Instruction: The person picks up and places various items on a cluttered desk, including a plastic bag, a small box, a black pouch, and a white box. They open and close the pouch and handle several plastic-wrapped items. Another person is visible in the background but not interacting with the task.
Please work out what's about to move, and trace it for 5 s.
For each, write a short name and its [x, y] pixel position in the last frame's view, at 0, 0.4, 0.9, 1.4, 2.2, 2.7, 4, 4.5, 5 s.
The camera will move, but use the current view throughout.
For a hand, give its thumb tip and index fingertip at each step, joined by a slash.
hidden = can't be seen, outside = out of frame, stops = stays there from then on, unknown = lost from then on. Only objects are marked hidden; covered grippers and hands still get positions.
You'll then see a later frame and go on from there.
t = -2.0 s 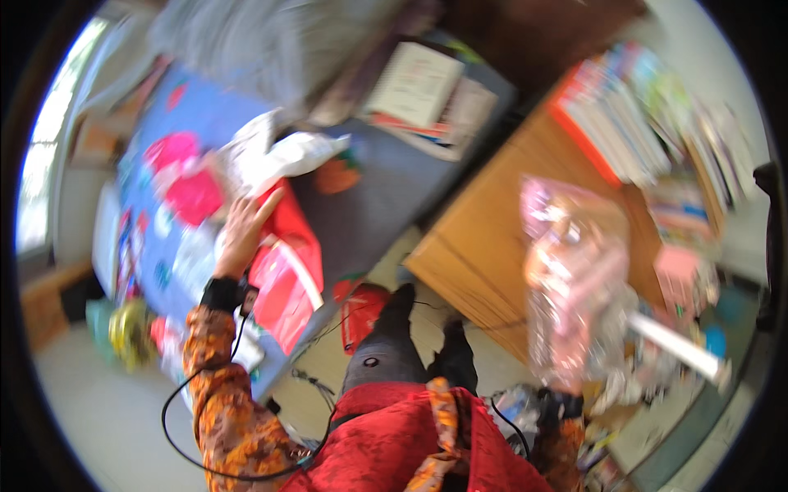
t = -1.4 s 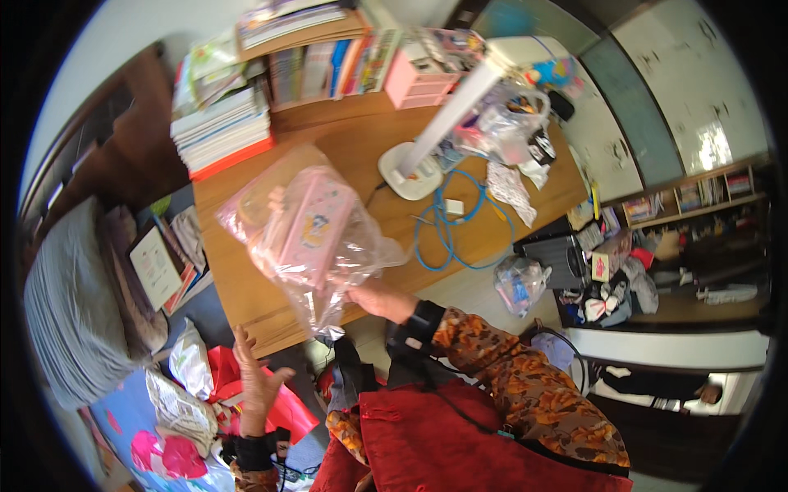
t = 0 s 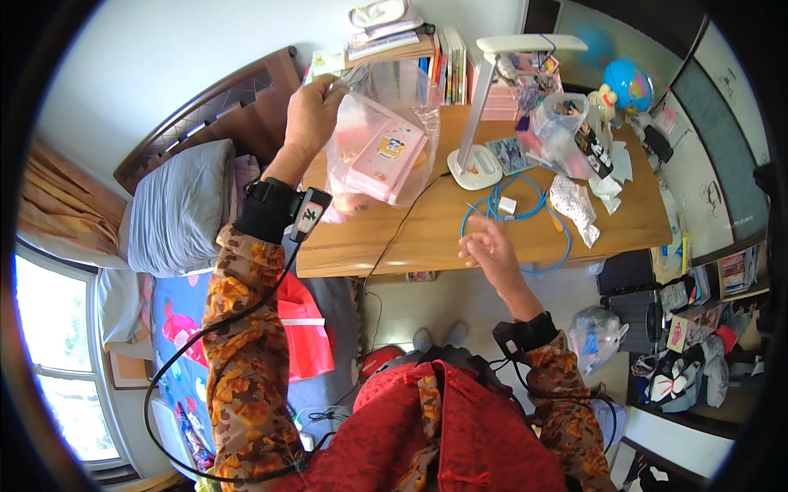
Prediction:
clear plastic bag of pink pencil cases: [382, 145] [414, 180] [553, 234] [630, 357] hidden hidden hidden hidden hidden
left hand: [344, 88]/[339, 85] [394, 62]/[406, 64] [461, 87]/[470, 92] [385, 294]/[387, 299] [405, 395]/[405, 392] [387, 399]/[390, 400] [336, 377]/[336, 372] [340, 423]/[341, 419] [382, 443]/[384, 440]
right hand: [466, 243]/[468, 220] [502, 201]/[497, 184] [678, 230]/[678, 231] [681, 344]/[680, 352] [593, 365]/[591, 375] [569, 334]/[569, 343] [615, 312]/[617, 317] [535, 316]/[543, 319] [402, 276]/[405, 279]

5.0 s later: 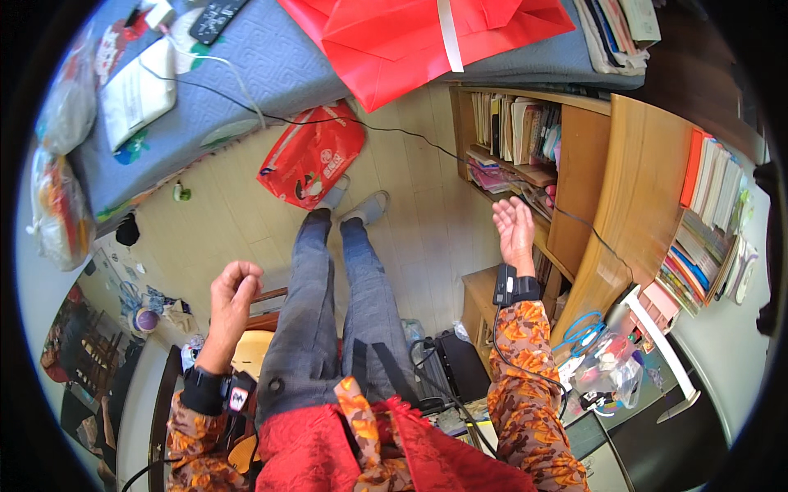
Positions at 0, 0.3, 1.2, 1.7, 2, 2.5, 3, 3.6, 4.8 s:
pink fabric pouch: hidden [567, 160] [565, 161] [541, 165] [493, 197] [474, 249] [392, 281] [350, 301] [520, 380]
blue and white cartoon pencil box: hidden [558, 147] [556, 149] [520, 163] [519, 168] [495, 222] [387, 250] [335, 275] [445, 279]
left hand: [253, 276]/[259, 274] [264, 267]/[268, 267] [271, 237]/[273, 240] [271, 236]/[272, 239] [268, 240]/[272, 240] [266, 247]/[270, 248] [284, 265]/[287, 261] [309, 277]/[311, 264] [433, 253]/[434, 247]
right hand: [520, 202]/[511, 198] [562, 175]/[548, 171] [560, 171]/[556, 161] [520, 197]/[526, 182] [484, 234]/[490, 215] [476, 281]/[481, 269] [429, 300]/[422, 281] [391, 306]/[375, 284] [476, 367]/[481, 339]

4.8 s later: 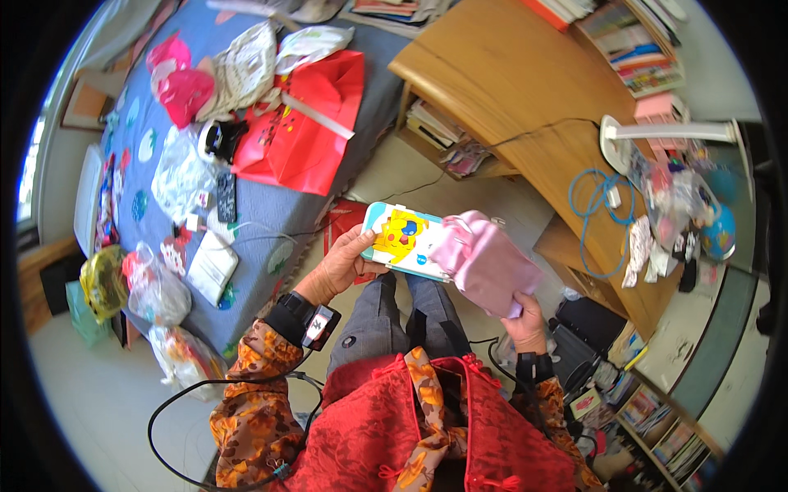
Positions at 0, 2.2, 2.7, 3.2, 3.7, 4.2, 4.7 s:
pink fabric pouch: [488, 262] outside outside hidden hidden hidden hidden
blue and white cartoon pencil box: [409, 241] [574, 280] [587, 288] [614, 316] [620, 327] [601, 343] [640, 308]
left hand: [370, 229]/[386, 229] [593, 245]/[586, 262] [610, 251]/[602, 268] [624, 318]/[616, 282] [630, 340]/[623, 290] [641, 307]/[612, 328] [637, 349]/[644, 305]
right hand: [515, 293]/[509, 271] [495, 483]/[490, 483] [560, 431]/[563, 424] [594, 343]/[629, 313] [611, 364]/[629, 318] [602, 360]/[651, 326] [614, 347]/[653, 314]

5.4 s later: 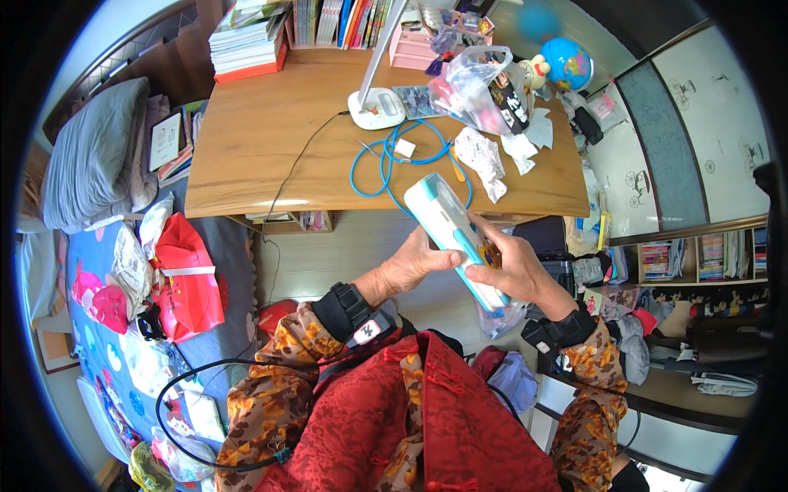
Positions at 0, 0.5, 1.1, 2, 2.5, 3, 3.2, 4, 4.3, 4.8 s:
blue and white cartoon pencil box: [458, 242] [465, 242] [466, 254] [469, 249] [472, 253] [499, 276] [573, 345] hidden hidden hidden
left hand: [461, 257]/[466, 220] [473, 263]/[465, 213] [463, 270]/[476, 231] [400, 266]/[438, 240] [459, 268]/[478, 250] [481, 316]/[498, 292] [435, 283]/[448, 268] [358, 256]/[369, 250] [353, 252]/[365, 246] [332, 246]/[342, 241]
right hand: [466, 274]/[474, 213] [474, 257]/[475, 212] [485, 254]/[479, 212] [535, 243]/[504, 215] [456, 292]/[497, 232] [478, 304]/[507, 272] [538, 349]/[563, 343] [521, 356]/[546, 360] [541, 388]/[564, 398] [540, 362]/[555, 354]

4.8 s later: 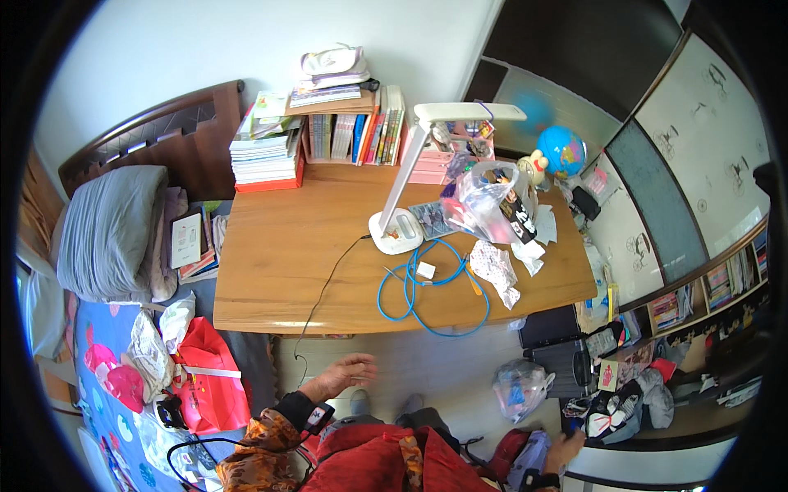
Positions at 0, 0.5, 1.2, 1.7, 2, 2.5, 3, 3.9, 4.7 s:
left hand: [365, 365]/[373, 359] [353, 347]/[357, 343] [458, 306]/[458, 309] [467, 296]/[468, 298] [458, 295]/[460, 294] [494, 294]/[494, 294] [516, 306]/[508, 306] [475, 310]/[477, 313] [496, 313]/[490, 318]
right hand: [564, 439]/[578, 429] [502, 369]/[501, 367] [527, 324]/[524, 322] [541, 269]/[543, 264] [529, 242]/[542, 229] [527, 238]/[526, 242] [549, 242]/[547, 246] [539, 285]/[539, 282] [570, 226]/[571, 223]

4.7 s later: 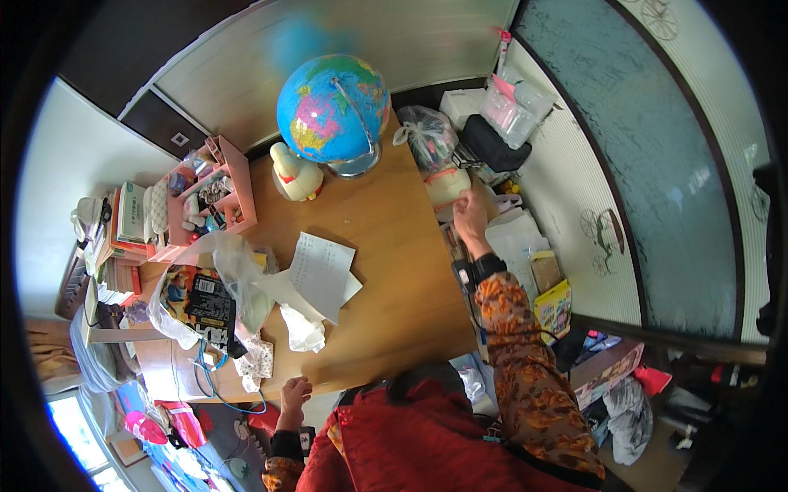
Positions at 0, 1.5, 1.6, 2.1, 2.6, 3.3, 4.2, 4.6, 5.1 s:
knotted clear plastic bag of pens: [430, 138] [431, 211] [390, 259] [250, 411] [248, 466] outside [268, 435] [246, 430] [214, 418]
left hand: [303, 381]/[306, 379] [327, 385]/[331, 375] [328, 382]/[327, 361] [260, 430]/[246, 383] [248, 462]/[239, 427] outside [270, 457]/[264, 435] [250, 426]/[251, 408] [218, 431]/[228, 402]
right hand: [454, 202]/[461, 192] [486, 154]/[457, 167] [454, 184]/[422, 197] [268, 352]/[261, 345] [224, 430]/[224, 433] [331, 296]/[332, 300] [322, 345]/[321, 346] [263, 408]/[262, 388] [243, 394]/[235, 380]

